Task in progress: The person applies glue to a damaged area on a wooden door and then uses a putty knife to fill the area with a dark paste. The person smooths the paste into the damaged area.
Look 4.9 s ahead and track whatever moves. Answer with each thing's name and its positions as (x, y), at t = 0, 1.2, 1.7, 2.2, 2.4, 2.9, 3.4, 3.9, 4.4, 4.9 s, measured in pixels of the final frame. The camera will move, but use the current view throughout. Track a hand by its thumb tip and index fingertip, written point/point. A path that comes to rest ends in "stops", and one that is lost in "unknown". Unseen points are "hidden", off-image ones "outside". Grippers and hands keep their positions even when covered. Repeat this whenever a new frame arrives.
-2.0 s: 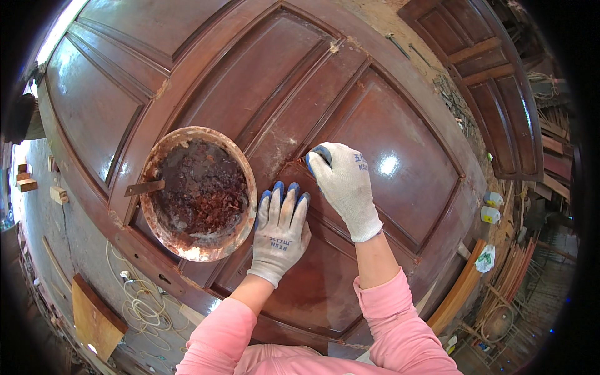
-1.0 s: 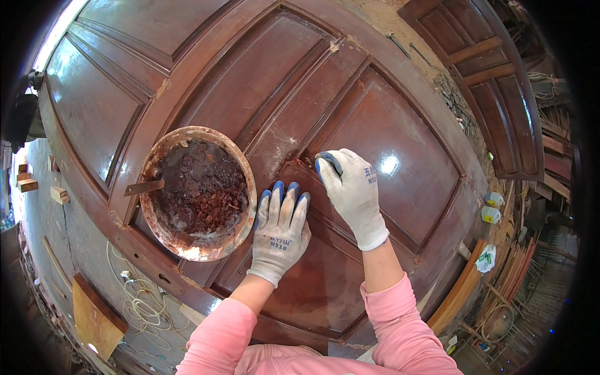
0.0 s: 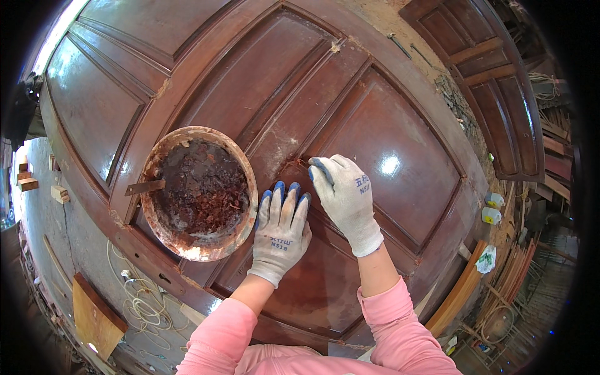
small metal putty knife: (305, 162) (303, 173) (308, 169) (306, 170) (313, 164) (317, 167) (345, 197) (333, 206) (335, 207) (334, 202)
right hand: (315, 169)/(316, 161) (308, 197)/(308, 178) (314, 190)/(313, 171) (317, 190)/(316, 172) (326, 176)/(327, 167) (334, 173)/(331, 166) (363, 204)/(354, 197) (353, 215)/(346, 208) (348, 218)/(345, 209) (348, 214)/(344, 206)

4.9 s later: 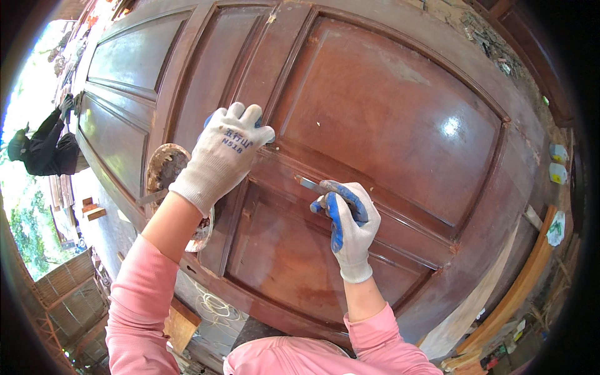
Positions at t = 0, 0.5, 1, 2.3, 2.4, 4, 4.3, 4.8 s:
small metal putty knife: (310, 185) (312, 185) (308, 184) (299, 206) (285, 224) (228, 274) stops
left hand: (251, 146)/(264, 140) (254, 147)/(261, 143) (246, 147)/(263, 127) (263, 306)/(249, 288) (257, 303)/(243, 286) (241, 283)/(234, 274) unknown
right hand: (332, 196)/(325, 187) (331, 196)/(325, 186) (331, 194)/(323, 186) (320, 212)/(311, 206) (304, 227)/(297, 222) (233, 276)/(234, 271) stops

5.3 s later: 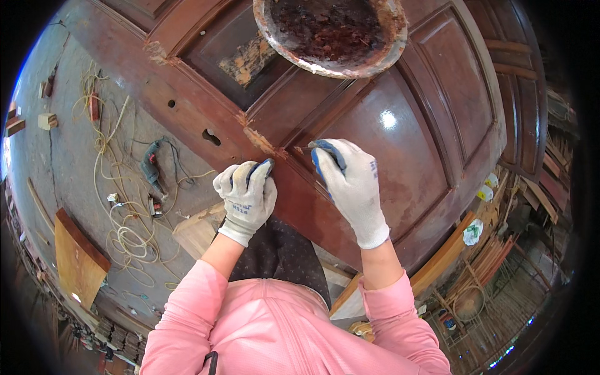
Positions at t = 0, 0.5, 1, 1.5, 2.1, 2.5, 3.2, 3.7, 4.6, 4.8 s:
round bowl of dark paste: (330, 26) (330, 26) (330, 26) (330, 26) (330, 26) (332, 15) (228, 166) (198, 160) (146, 134) (152, 129)
small metal putty knife: (304, 150) (299, 152) (302, 156) (308, 160) (346, 144) (415, 118) (255, 161) (222, 149) (178, 138) (170, 128)
right hand: (318, 155)/(316, 147) (312, 157)/(310, 148) (319, 163)/(316, 155) (325, 167)/(320, 157) (373, 156)/(366, 144) (435, 137)/(431, 128) (284, 165)/(274, 149) (231, 164)/(230, 158) (188, 130)/(190, 123) (183, 132)/(177, 120)

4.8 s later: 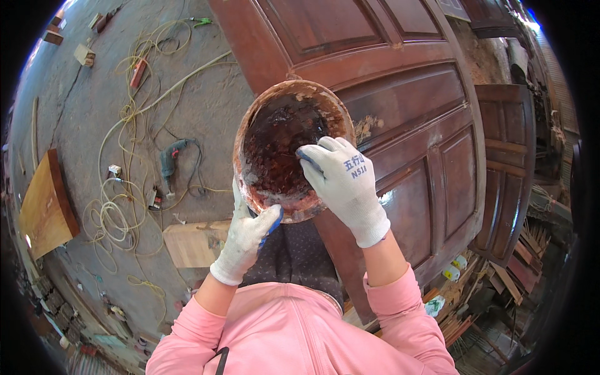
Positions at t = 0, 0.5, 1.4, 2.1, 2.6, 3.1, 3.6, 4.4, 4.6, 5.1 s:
round bowl of dark paste: (293, 151) (307, 152) (316, 144) (321, 131) (315, 127) (260, 126) stops
small metal putty knife: (297, 156) (305, 159) (319, 160) (318, 150) (334, 144) (377, 107) (359, 112) (361, 106) (350, 112) (356, 106)
left hand: (272, 220)/(278, 199) (296, 216)/(255, 167) (303, 219)/(299, 185) (324, 197)/(282, 158) (313, 195)/(289, 163) (256, 184)/(262, 173) (262, 186)/(264, 173) (260, 188)/(265, 179) stops
right hand: (309, 165)/(306, 153) (315, 160)/(314, 155) (331, 160)/(326, 153) (334, 148)/(326, 151) (361, 145)/(340, 142) (387, 115)/(382, 107) (366, 127)/(365, 113) (366, 127)/(365, 110) (358, 133)/(357, 112) (362, 129)/(360, 110)

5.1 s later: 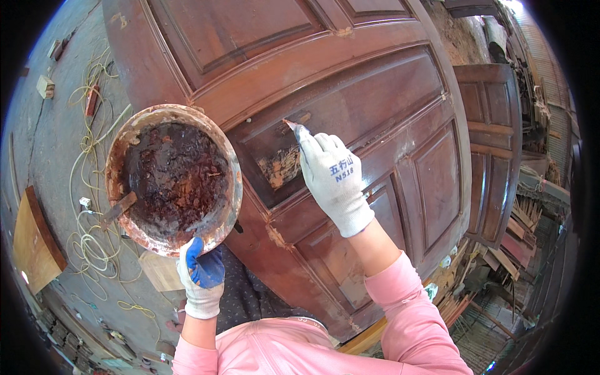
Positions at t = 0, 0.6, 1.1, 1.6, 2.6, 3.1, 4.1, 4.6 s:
round bowl of dark paste: (173, 179) (174, 178) (164, 177) (156, 196) stops
small metal putty knife: (292, 127) (305, 118) (296, 153) (273, 146) (267, 162) (268, 167) (274, 163) (278, 168)
left hand: (191, 245)/(195, 230) (191, 243)/(195, 230) (180, 245)/(177, 214) (172, 254)/(168, 229) stops
right hand: (302, 156)/(296, 131) (313, 145)/(310, 124) (313, 170)/(307, 151) (295, 169)/(281, 152) (287, 187)/(273, 164) (287, 191)/(276, 171) (282, 182)/(282, 161) (291, 170)/(288, 163)

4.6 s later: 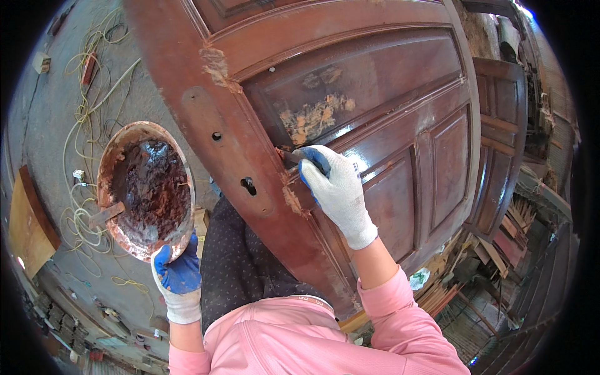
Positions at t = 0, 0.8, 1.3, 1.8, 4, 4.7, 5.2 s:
small metal putty knife: (289, 157) (287, 145) (285, 141) (283, 138) (300, 146) (304, 158) (311, 166)
right hand: (305, 161)/(302, 152) (309, 169)/(299, 155) (327, 150)/(297, 142) (321, 127)/(292, 132) (310, 173)/(311, 151) (308, 189)/(314, 163) (325, 184)/(324, 169)

